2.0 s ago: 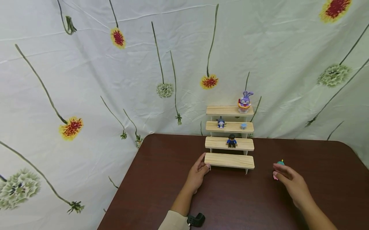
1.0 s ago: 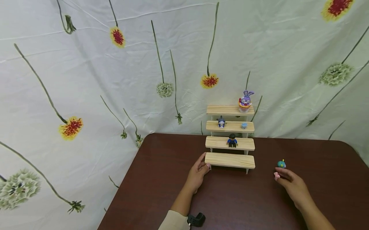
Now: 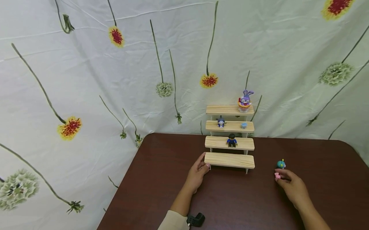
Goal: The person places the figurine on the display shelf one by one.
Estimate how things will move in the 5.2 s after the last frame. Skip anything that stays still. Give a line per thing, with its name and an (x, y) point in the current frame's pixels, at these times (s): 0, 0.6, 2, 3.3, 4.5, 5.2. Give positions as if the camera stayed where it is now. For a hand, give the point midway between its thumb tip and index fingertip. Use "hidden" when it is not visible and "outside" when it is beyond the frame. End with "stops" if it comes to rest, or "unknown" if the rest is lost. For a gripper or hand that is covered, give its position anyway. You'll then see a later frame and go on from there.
small pink figurine: (277, 176) (279, 174) (272, 173) (265, 158) (252, 145) (247, 143)
right hand: (266, 173) (268, 170) (261, 170) (255, 157) (242, 143) (238, 141)

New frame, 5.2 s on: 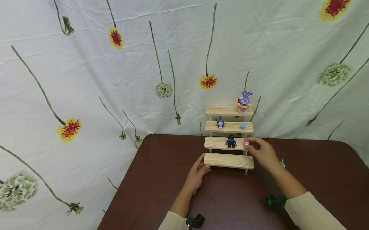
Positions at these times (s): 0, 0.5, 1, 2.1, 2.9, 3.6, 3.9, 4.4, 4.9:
right hand: (237, 142) (236, 142) (236, 142) (240, 139) (253, 140) (265, 144) (268, 148) (270, 153) (270, 158)

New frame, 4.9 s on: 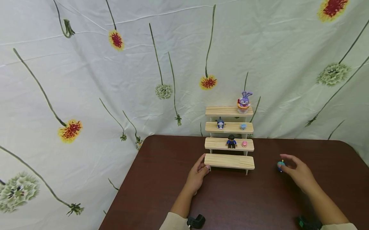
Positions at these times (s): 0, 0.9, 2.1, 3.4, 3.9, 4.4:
teal round-headed figurine: (281, 166) (281, 166) (278, 164) (270, 161) (265, 159) (259, 159)
right hand: (271, 159) (270, 161) (267, 158) (258, 156) (253, 154) (247, 155)

